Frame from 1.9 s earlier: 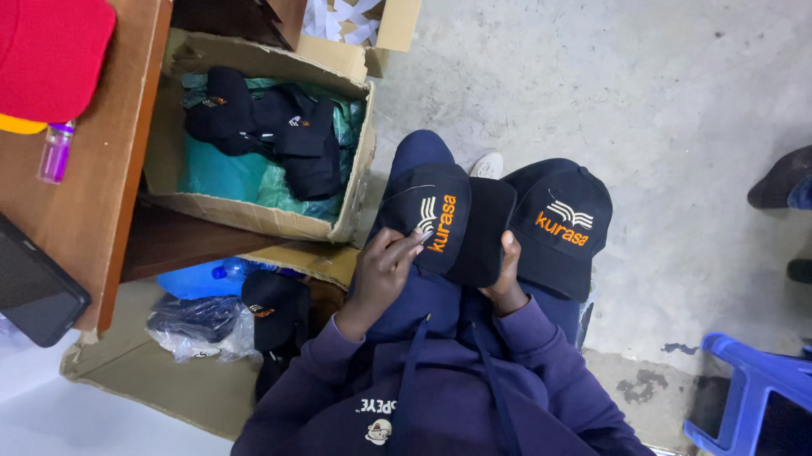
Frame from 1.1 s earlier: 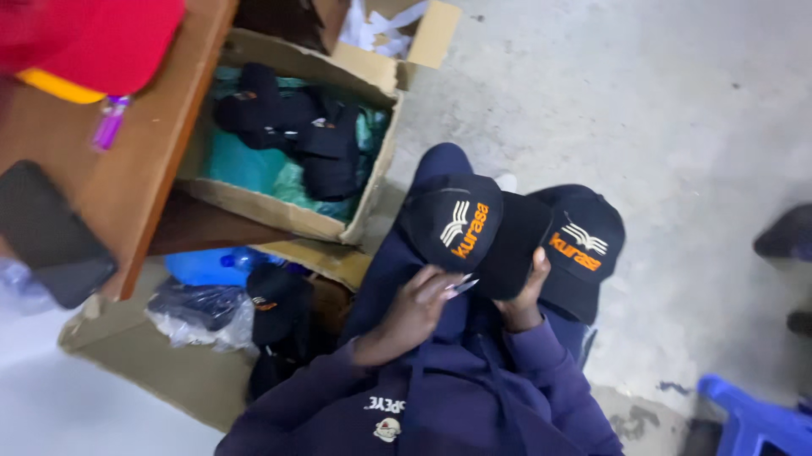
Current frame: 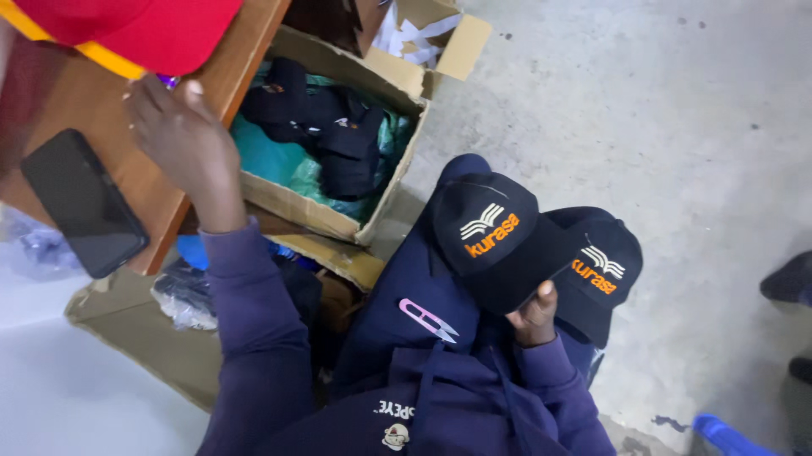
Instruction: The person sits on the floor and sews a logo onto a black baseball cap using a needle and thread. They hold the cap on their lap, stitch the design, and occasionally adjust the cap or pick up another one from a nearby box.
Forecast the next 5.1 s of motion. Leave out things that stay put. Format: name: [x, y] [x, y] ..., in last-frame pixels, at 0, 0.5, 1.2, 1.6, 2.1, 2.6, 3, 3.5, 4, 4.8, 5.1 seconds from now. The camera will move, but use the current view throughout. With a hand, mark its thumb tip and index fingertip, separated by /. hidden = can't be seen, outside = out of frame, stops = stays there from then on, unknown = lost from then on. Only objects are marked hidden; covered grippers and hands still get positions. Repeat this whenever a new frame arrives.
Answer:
black cap with kurasa logo: [500, 241] [499, 237] [516, 239] [525, 232] [517, 234] [513, 235] [508, 237] [500, 242] stops
purple lighter: [165, 84] [410, 225] [451, 244] [451, 245] [449, 237] [459, 236] [463, 241] [456, 235] stops
left hand: [191, 93]/[148, 83] [387, 240]/[398, 234] [451, 230]/[460, 264] [461, 247]/[462, 239] [454, 221]/[456, 258] [461, 226]/[457, 257] [463, 228]/[460, 260] [456, 222]/[450, 257] [453, 219]/[444, 255] [462, 225]/[452, 259] [462, 227]/[451, 262]
right hand: [544, 291]/[526, 257] [502, 328]/[502, 280] [520, 345]/[522, 305] [523, 367]/[528, 331] [517, 373]/[524, 346] [473, 334]/[480, 316] [465, 330]/[472, 320] [455, 333]/[464, 321] [455, 332]/[466, 323] [456, 330]/[463, 313] [454, 332]/[460, 311]

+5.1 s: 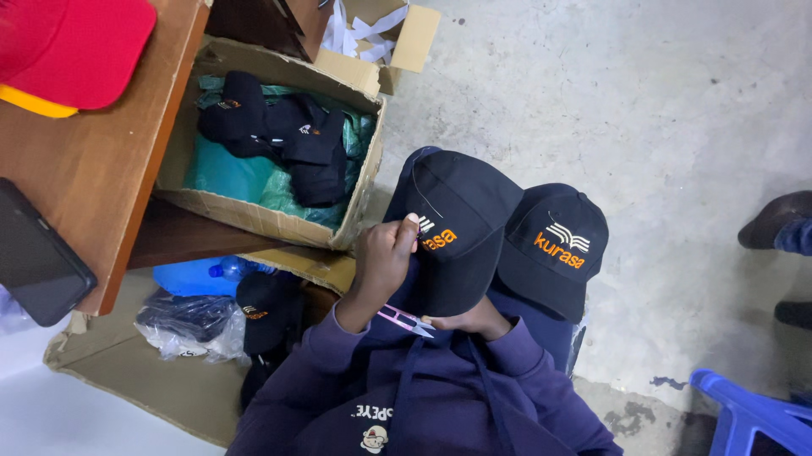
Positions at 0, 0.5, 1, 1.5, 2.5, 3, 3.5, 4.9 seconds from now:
black cap with kurasa logo: [461, 231] [471, 222] [478, 230] [452, 240] [448, 245] stops
pink thread snips: [405, 319] [405, 319] [405, 319] [405, 319] [427, 266] [427, 268] [430, 270] [428, 263]
purple lighter: [417, 228] [416, 228] [194, 169] [95, 191] stops
left hand: [416, 220]/[412, 257] [408, 220]/[406, 254] [213, 185]/[176, 167] [282, 228]/[274, 214] [427, 287]/[438, 266] [431, 285]/[435, 270] [436, 285]/[438, 270] [431, 277]/[433, 264]
right hand: [426, 325]/[430, 303] [455, 313]/[459, 297] [542, 270]/[507, 243] [525, 249]/[493, 230] [509, 239]/[471, 231] [509, 244]/[470, 233] [511, 240]/[472, 232] [506, 250]/[466, 241]

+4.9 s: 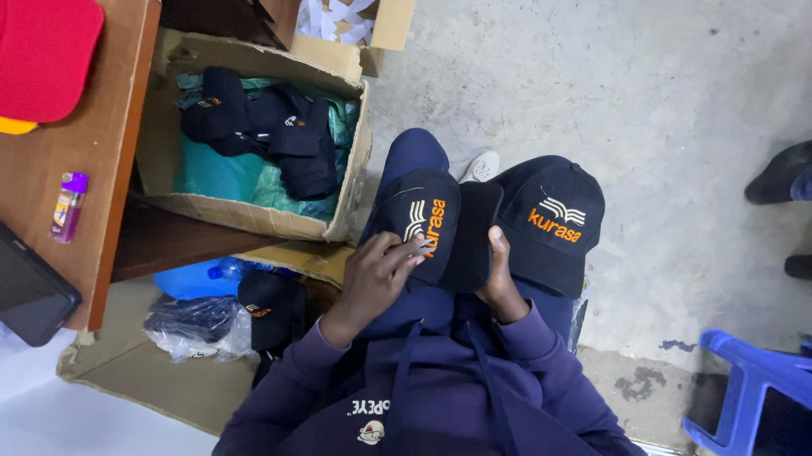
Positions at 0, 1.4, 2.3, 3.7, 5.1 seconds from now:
right hand: [497, 229]/[457, 224] [482, 249]/[460, 228] [477, 249]/[454, 227] [477, 250]/[454, 229] [484, 253]/[461, 230]

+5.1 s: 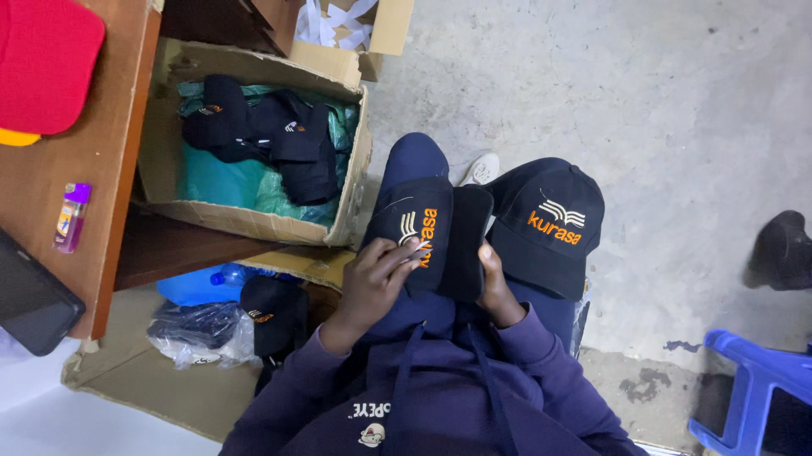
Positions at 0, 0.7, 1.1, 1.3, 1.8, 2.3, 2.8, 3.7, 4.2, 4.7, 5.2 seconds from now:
black cap with kurasa logo: [429, 236] [429, 213] [426, 212] [451, 206] [373, 201] [315, 268] [269, 322] stops
black cap with kurasa logo: [551, 224] [551, 224] [551, 224] [551, 224] [551, 224] [551, 224] [556, 220] [447, 215] [444, 220] [444, 216] [429, 213]
pink thread snips: [412, 251] [397, 296] [311, 204] [352, 216] [405, 263] [330, 262] [553, 284] [466, 259] [402, 225] [373, 210] [383, 198]
left hand: [417, 267]/[419, 256] [421, 305]/[444, 295] [335, 206]/[329, 200] [367, 225]/[376, 207] [389, 275]/[397, 232] [335, 274]/[330, 276] [522, 260]/[518, 257] [483, 264]/[498, 229] [414, 228]/[415, 217] [390, 215]/[394, 223] [402, 202]/[406, 219]
right hand: [485, 255]/[462, 233] [471, 309]/[461, 254] [473, 301]/[469, 242] [500, 277]/[491, 233] [438, 256]/[427, 240] [430, 256]/[428, 246] [425, 248]/[422, 237] [528, 251]/[475, 240] [498, 251]/[464, 233] [490, 245]/[465, 223] [448, 268]/[443, 230]

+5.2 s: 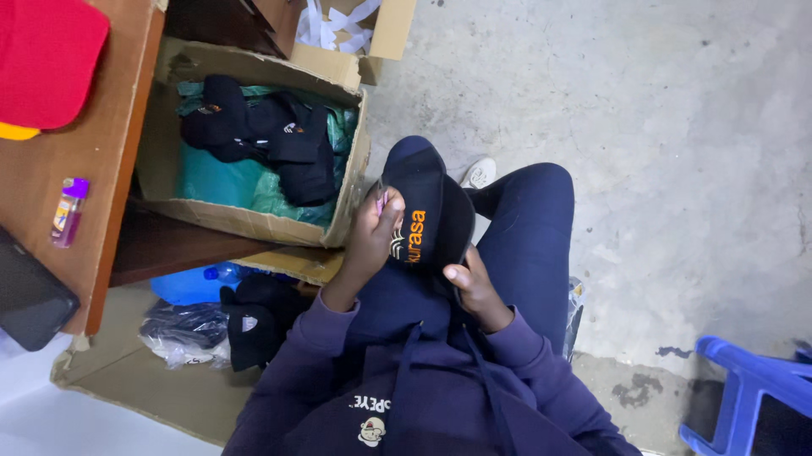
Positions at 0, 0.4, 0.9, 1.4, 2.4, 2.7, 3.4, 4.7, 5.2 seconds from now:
black cap with kurasa logo: [426, 215] [431, 211] [436, 222] [436, 224] [435, 221] [435, 221] stops
pink thread snips: [381, 200] [395, 211] [382, 228] [398, 241] [404, 234] [398, 238] [402, 239] stops
left hand: [400, 204]/[403, 222] [408, 226]/[405, 233] [371, 236]/[379, 216] [398, 259]/[405, 230] [397, 251]/[412, 232] [396, 254]/[405, 231] [400, 255]/[406, 229] [411, 257]/[414, 235] [406, 258]/[412, 237]
right hand: [444, 270]/[439, 233] [458, 252]/[450, 232] [489, 251]/[458, 231] [495, 247]/[460, 225] [505, 240]/[457, 223] [501, 246]/[462, 227] [506, 251]/[467, 228] [520, 237]/[467, 224] [516, 238]/[463, 223]

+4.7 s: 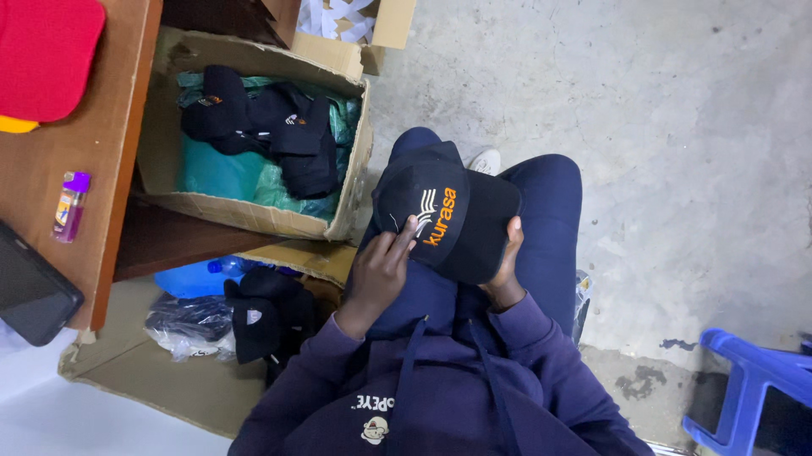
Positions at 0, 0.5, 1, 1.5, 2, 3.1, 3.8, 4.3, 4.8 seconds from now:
pink thread snips: [415, 233] [411, 236] [414, 233] [411, 234] [411, 232] [417, 245] [417, 245] [420, 251] [416, 245]
left hand: [415, 250]/[419, 227] [410, 251]/[416, 230] [414, 250]/[417, 226] [411, 246]/[416, 225] [411, 246]/[414, 226] [412, 262]/[419, 245] [411, 263]/[420, 245] [418, 268]/[422, 245] [416, 262]/[420, 240]
right hand: [526, 229]/[472, 216] [522, 230]/[468, 215] [523, 229]/[469, 216] [525, 227]/[472, 217] [518, 226]/[469, 211] [512, 208]/[462, 197] [514, 205]/[463, 202] [497, 196]/[468, 200] [494, 207]/[470, 203]

